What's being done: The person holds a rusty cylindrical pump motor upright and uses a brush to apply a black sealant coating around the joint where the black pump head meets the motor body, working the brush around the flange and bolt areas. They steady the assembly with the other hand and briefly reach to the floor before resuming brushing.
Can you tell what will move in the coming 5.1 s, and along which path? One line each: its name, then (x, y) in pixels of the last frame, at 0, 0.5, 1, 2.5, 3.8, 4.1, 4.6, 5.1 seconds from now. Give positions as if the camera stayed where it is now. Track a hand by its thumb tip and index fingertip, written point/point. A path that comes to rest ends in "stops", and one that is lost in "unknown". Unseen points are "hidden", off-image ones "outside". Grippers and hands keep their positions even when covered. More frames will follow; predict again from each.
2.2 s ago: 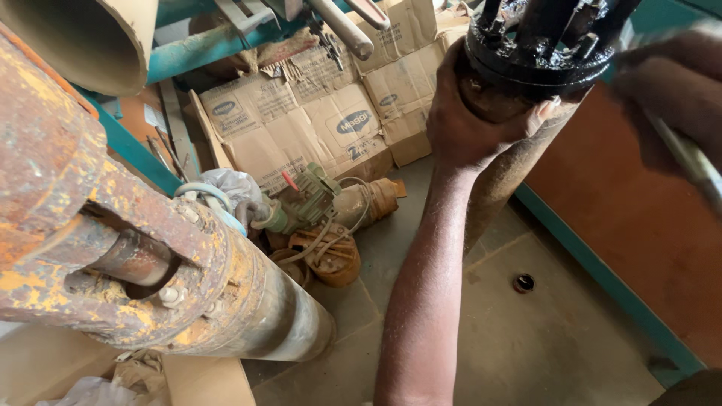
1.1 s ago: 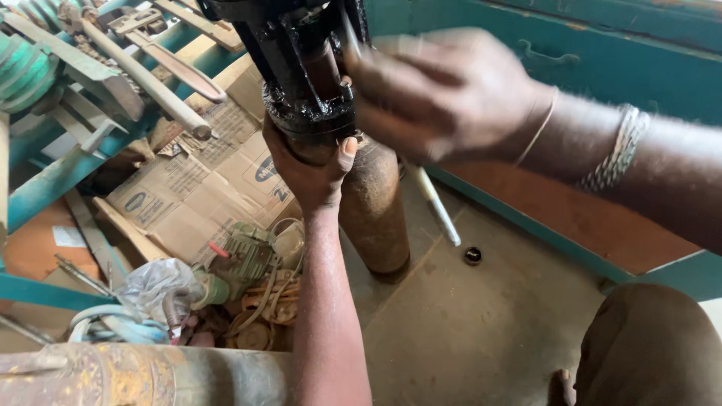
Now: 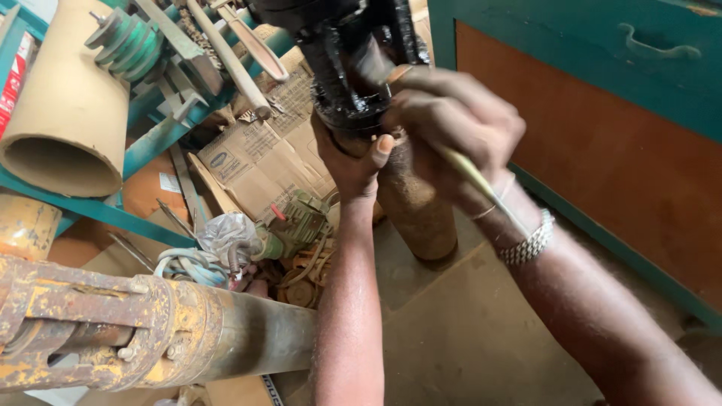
long thin paintbrush: (451, 158) (593, 192) (546, 202) outside hidden hidden hidden (645, 241)
rusty cylindrical pump motor with black pump head: (384, 141) (371, 142) (361, 148) (389, 136) (389, 136) (389, 136) (389, 136) (383, 124)
left hand: (386, 141)/(329, 90) (361, 157)/(304, 119) (324, 183)/(304, 153) outside outside outside outside (439, 90)/(324, 129)
right hand: (402, 108)/(406, 113) (593, 193)/(583, 189) (537, 198)/(525, 196) outside unknown

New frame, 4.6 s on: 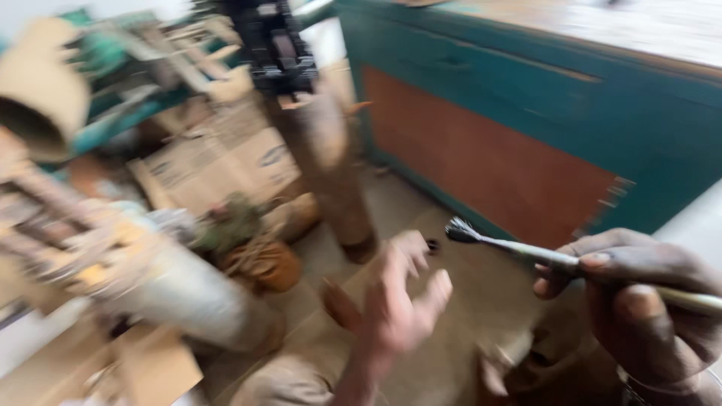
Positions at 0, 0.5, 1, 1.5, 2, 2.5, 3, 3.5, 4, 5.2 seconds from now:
long thin paintbrush: (587, 266) (479, 194) (465, 189) (470, 197) (466, 197) (467, 199) (485, 191) (442, 236) (441, 240) (453, 250)
rusty cylindrical pump motor with black pump head: (299, 107) (297, 105) (297, 107) (299, 106) (300, 100) (301, 103) (297, 115) (320, 150) (316, 155) (318, 138)
left hand: (442, 282)/(421, 251) (334, 85)/(254, 103) (320, 84)/(249, 99) (314, 94)/(250, 91) (309, 98)/(254, 87) (304, 104)/(262, 89) (287, 106)/(257, 95) (282, 123)/(242, 112) (281, 137)/(243, 129) (288, 116)/(245, 103)
right hand: (634, 294)/(587, 264) (461, 187)/(453, 189) (453, 182)/(446, 184) (452, 191)/(443, 193) (447, 189)/(442, 194) (448, 194)/(441, 197) (465, 184)/(462, 191) (432, 231)/(435, 231) (431, 237)/(432, 236) (464, 239)/(446, 238)

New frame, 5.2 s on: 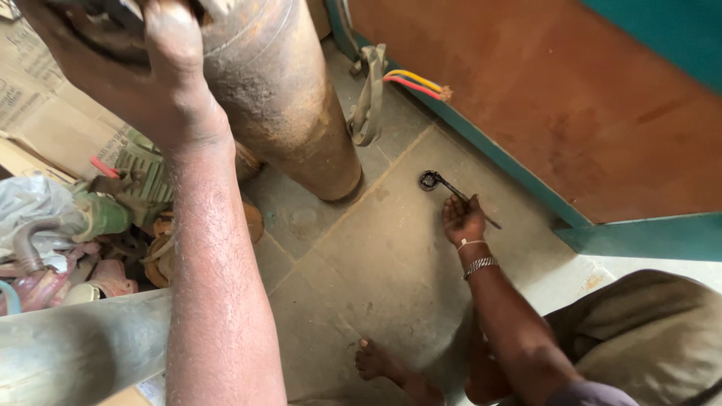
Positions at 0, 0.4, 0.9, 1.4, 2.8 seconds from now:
long thin paintbrush: (464, 198) (526, 117) hidden outside outside
rusty cylindrical pump motor with black pump head: (259, 68) outside outside outside (229, 1)
left hand: (173, 26)/outside (202, 5)/outside outside outside outside
right hand: (478, 182)/(457, 183) (573, 110)/(547, 107) unknown

